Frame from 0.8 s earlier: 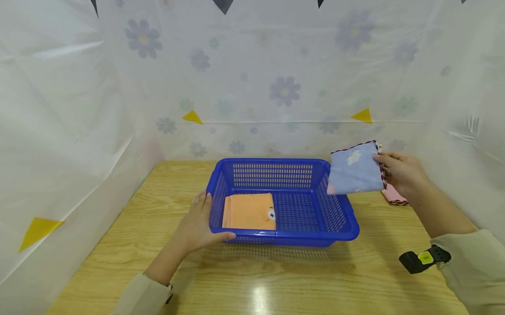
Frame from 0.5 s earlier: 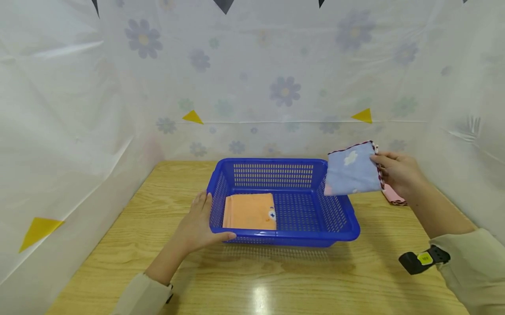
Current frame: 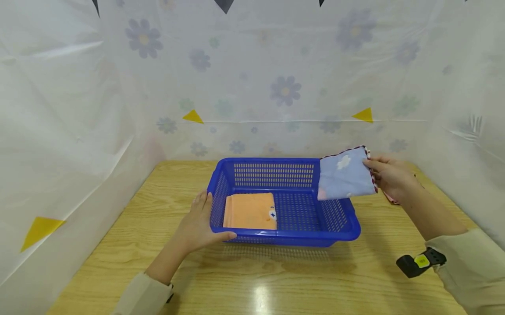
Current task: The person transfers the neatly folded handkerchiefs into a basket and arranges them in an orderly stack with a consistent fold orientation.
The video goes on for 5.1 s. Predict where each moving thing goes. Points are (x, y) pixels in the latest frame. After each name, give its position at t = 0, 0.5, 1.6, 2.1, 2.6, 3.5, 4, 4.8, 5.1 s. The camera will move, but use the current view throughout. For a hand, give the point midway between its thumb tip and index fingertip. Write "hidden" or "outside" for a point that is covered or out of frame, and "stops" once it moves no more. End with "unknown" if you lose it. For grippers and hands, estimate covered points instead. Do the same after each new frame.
light blue folded handkerchief with white cloud: (346, 175) (335, 182) (316, 192) (311, 197) (304, 203) (299, 209) (297, 208) (300, 214) (300, 215)
right hand: (364, 162) (351, 166) (330, 176) (323, 181) (316, 187) (311, 197) (309, 195) (319, 205) (321, 203)

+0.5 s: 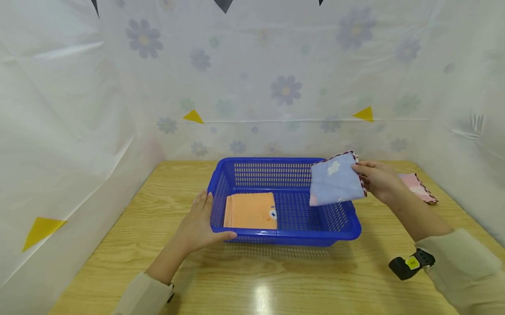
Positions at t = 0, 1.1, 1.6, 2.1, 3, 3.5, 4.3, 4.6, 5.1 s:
light blue folded handkerchief with white cloud: (336, 181) (317, 191) (311, 197) (305, 202) (299, 209) (297, 208) (300, 214) stops
right hand: (352, 165) (331, 176) (324, 181) (317, 186) (311, 196) (310, 195) (320, 204) (321, 202) (324, 192)

